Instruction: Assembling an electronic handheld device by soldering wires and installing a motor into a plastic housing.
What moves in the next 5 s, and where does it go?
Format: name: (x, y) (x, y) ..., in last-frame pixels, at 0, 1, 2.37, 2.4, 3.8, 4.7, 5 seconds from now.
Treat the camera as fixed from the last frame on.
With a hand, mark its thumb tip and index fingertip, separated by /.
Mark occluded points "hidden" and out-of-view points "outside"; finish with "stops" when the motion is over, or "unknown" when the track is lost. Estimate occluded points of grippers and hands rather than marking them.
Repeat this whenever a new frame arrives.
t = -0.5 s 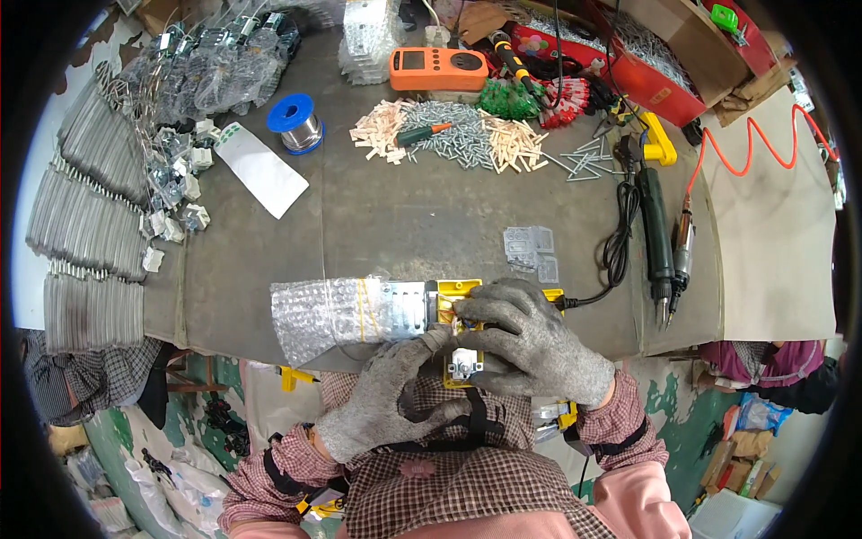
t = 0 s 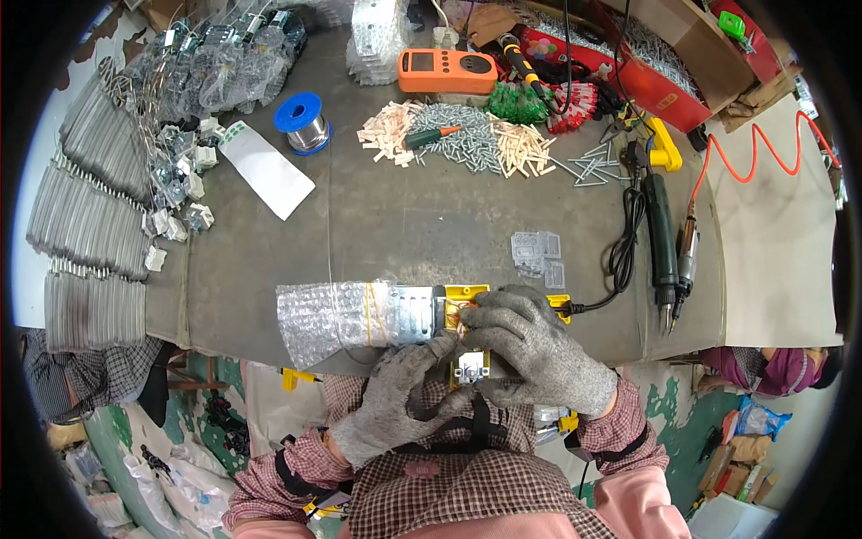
yellow plastic housing cover: (664, 147) (664, 147) (669, 190) (673, 192) (663, 309) (484, 327) (488, 324)
left hand: (465, 397)/(449, 338) (464, 411)/(462, 368) (462, 407)/(461, 366) (461, 407)/(459, 364) (455, 402)/(460, 373) (460, 408)/(455, 374) (460, 390)/(481, 346)
right hand: (485, 387)/(469, 337) (479, 392)/(466, 311) (651, 162)/(651, 140) (652, 162)/(652, 141) (614, 270)/(614, 248) (488, 409)/(503, 281) (495, 384)/(506, 275)

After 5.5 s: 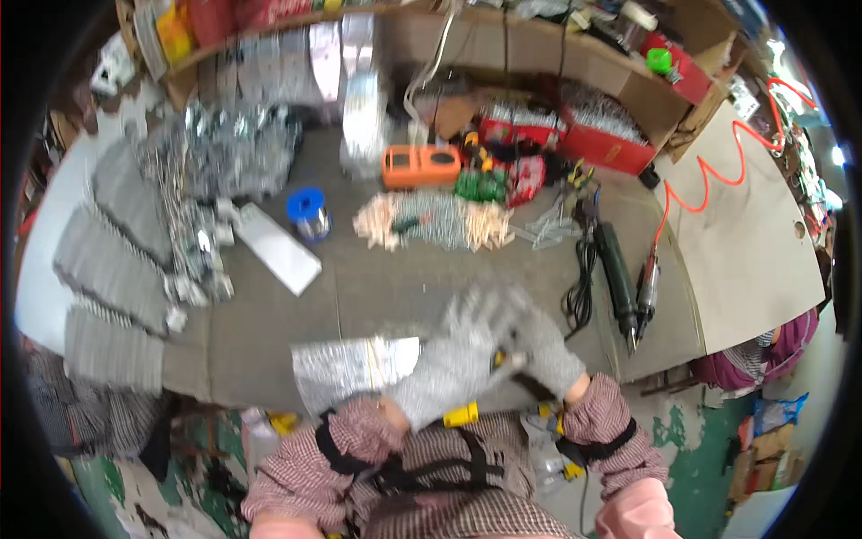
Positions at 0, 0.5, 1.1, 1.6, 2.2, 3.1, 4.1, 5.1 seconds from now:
yellow handheld device with bubble-wrapped metal plate: (407, 358) (407, 358) (407, 358) (408, 356) (419, 368) (419, 368) (400, 368) (406, 380)
yellow plastic housing cover: (465, 410) (465, 410) (465, 410) (455, 361) (461, 369) (461, 369) (448, 372) (452, 370)
left hand: (525, 361)/(517, 299) (441, 242)/(438, 226) (409, 242)/(417, 219) (441, 432)/(454, 412) (433, 242)/(427, 221) (517, 332)/(522, 320) (438, 261)/(453, 251) (532, 234)/(545, 224)
right hand: (496, 335)/(494, 306) (451, 224)/(450, 224) (479, 322)/(466, 311) (486, 423)/(485, 411) (446, 237)/(440, 225) (521, 264)/(521, 251) (515, 369)/(518, 354) (558, 249)/(556, 231)

